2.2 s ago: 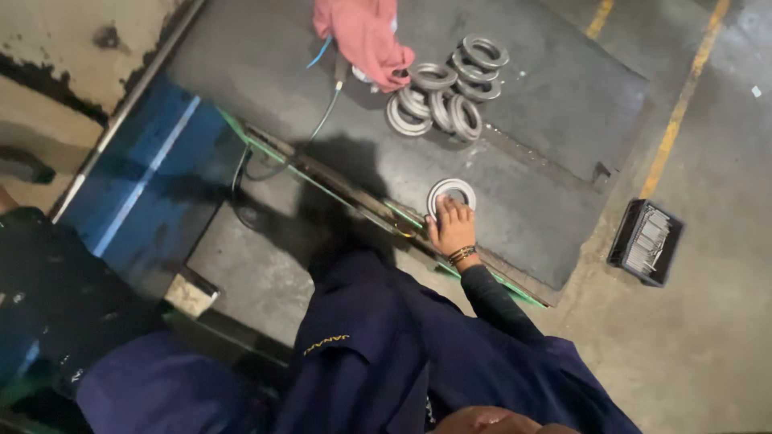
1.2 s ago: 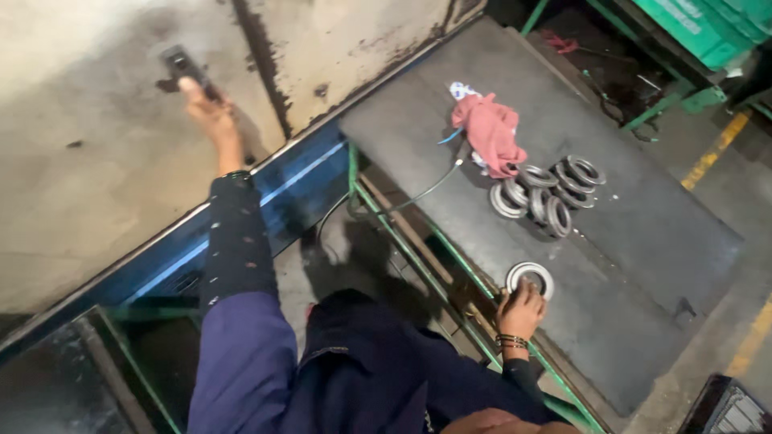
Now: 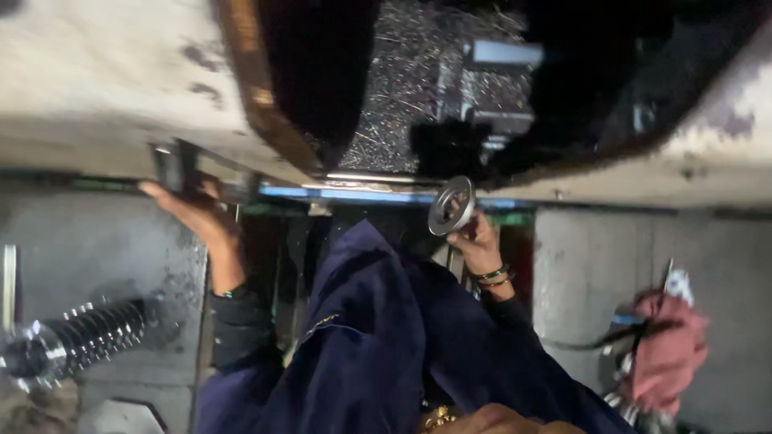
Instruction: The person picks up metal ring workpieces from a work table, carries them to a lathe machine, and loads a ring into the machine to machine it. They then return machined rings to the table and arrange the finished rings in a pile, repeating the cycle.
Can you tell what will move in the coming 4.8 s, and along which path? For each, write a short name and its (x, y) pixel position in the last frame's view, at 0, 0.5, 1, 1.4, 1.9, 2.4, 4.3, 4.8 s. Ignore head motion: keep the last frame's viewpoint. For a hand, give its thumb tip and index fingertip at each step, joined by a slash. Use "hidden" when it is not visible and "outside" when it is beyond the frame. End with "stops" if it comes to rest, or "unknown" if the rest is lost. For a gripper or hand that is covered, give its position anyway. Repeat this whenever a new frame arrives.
grey metal ring blank: (451, 206) (443, 178) (456, 198) (434, 135) outside outside hidden hidden
cream sliding lathe door with handle: (127, 84) (18, 99) (18, 99) (18, 99) (18, 102) (26, 94) (99, 149) hidden
shiny machined metal ring: hidden hidden hidden (298, 139) (126, 218) (144, 210) (133, 215) hidden
left hand: (148, 197)/(194, 189) (342, 13)/outside outside (298, 139)/(297, 127) (95, 159)/(49, 167) (94, 159)/(72, 179) (85, 171)/(65, 166) unknown
right hand: (449, 236)/(459, 211) (447, 208)/(451, 187) (460, 221)/(464, 203) (436, 160)/(443, 135) outside outside (389, 112)/(395, 112) (632, 326)/(659, 361)

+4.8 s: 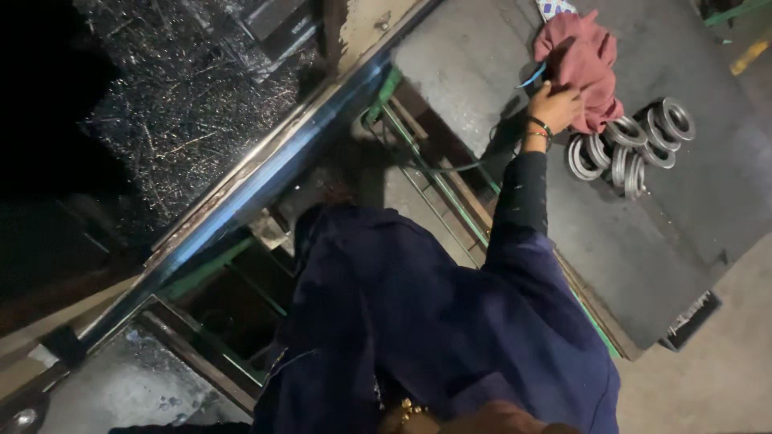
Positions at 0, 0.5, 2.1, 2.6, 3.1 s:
shiny machined metal ring: hidden hidden (28, 404) (38, 389) (35, 384)
air blow gun with hose: (538, 84) (553, 70) (569, 44) outside outside
right hand: (548, 70)/(587, 76) (551, 54)/(604, 54) (587, 28)/outside (105, 14)/outside outside

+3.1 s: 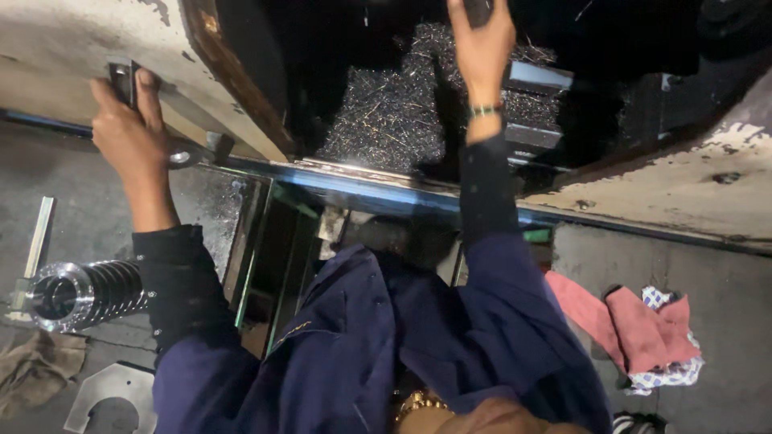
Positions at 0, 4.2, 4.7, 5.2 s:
cream sliding lathe door with handle: (115, 60) (90, 119) (308, 107) (418, 159)
shiny machined metal ring: (179, 158) (211, 159) (354, 186) (498, 211)
air blow gun with hose: (479, 10) (645, 360) stops
left hand: (142, 81)/(115, 87) (139, 85)/(183, 105) (338, 112)/(344, 130) (514, 145)/(498, 150)
right hand: outside (525, 167)/(537, 137) unknown

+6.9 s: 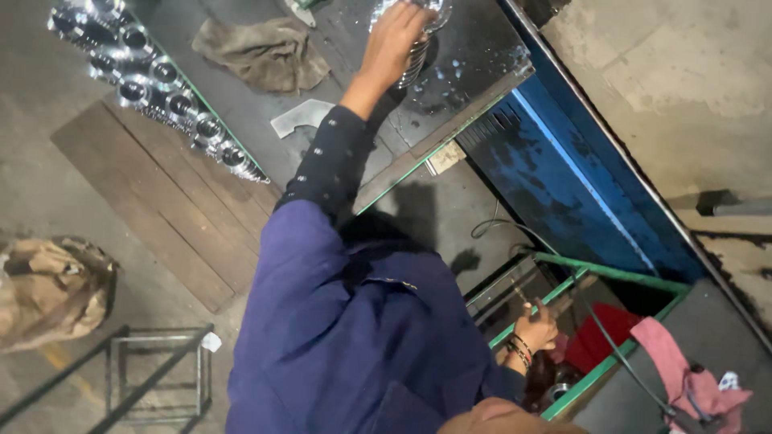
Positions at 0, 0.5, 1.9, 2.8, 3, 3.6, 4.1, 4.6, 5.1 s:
pink cloth: (685, 381) (685, 381) (685, 381) hidden hidden hidden (715, 417) outside outside
left hand: (421, 33)/(429, 12) (407, 52)/(411, 21) (409, 179)/(413, 156) (476, 230)/(481, 213) (484, 241)/(489, 226) (496, 259)/(506, 247) (469, 250)/(475, 235) (493, 242)/(503, 229) (518, 256)/(528, 243)
right hand: (526, 296)/(540, 290) (515, 315)/(527, 310) (487, 326)/(497, 323) outside outside outside (680, 373)/(712, 382) (705, 389)/(709, 394) (634, 384)/(671, 398)

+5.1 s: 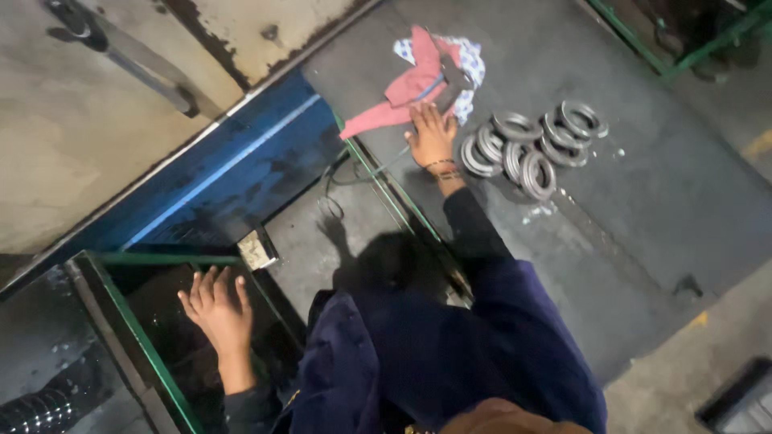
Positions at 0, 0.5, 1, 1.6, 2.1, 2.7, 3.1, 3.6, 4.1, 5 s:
pink cloth: (408, 84) (388, 122) stops
grey metal ring blank: (539, 176) (539, 176) (539, 177) (538, 174) (506, 216) (514, 221) (514, 221) (514, 221) (514, 221) (498, 207)
left hand: (241, 279)/(227, 269) (267, 249)/(257, 237) (266, 253)/(256, 240) (253, 261)/(243, 250) (256, 260)/(247, 248) (257, 264)/(247, 252) (256, 270)/(246, 259) (259, 271)/(247, 260) (262, 276)/(251, 264) (268, 277)/(257, 266)
right hand: (406, 132)/(413, 100) (515, 196)/(531, 184) (519, 195)/(537, 180) (519, 182)/(537, 166) (495, 234)/(503, 224) (465, 181)/(483, 150) (473, 173)/(492, 137) (473, 172)/(492, 136) (473, 171)/(491, 135) (473, 201)/(503, 182)

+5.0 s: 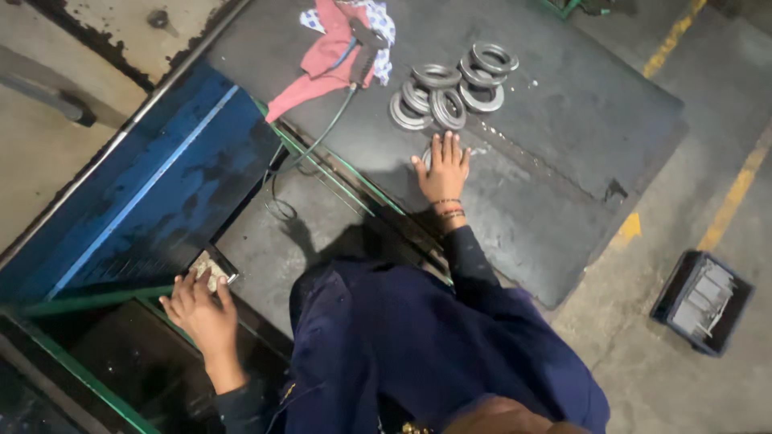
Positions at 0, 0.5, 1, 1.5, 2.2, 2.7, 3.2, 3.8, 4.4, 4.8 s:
left hand: (222, 279)/(207, 270) (245, 254)/(230, 246) (254, 277)/(240, 272) (297, 381)/(289, 381) (269, 340)/(263, 340) (333, 428)/(334, 430) outside outside outside outside
right hand: (412, 156)/(435, 131) (419, 150)/(435, 136) (421, 148)/(435, 135) (423, 147)/(436, 134) (413, 139)/(430, 124) (334, 147)/(340, 123) unknown

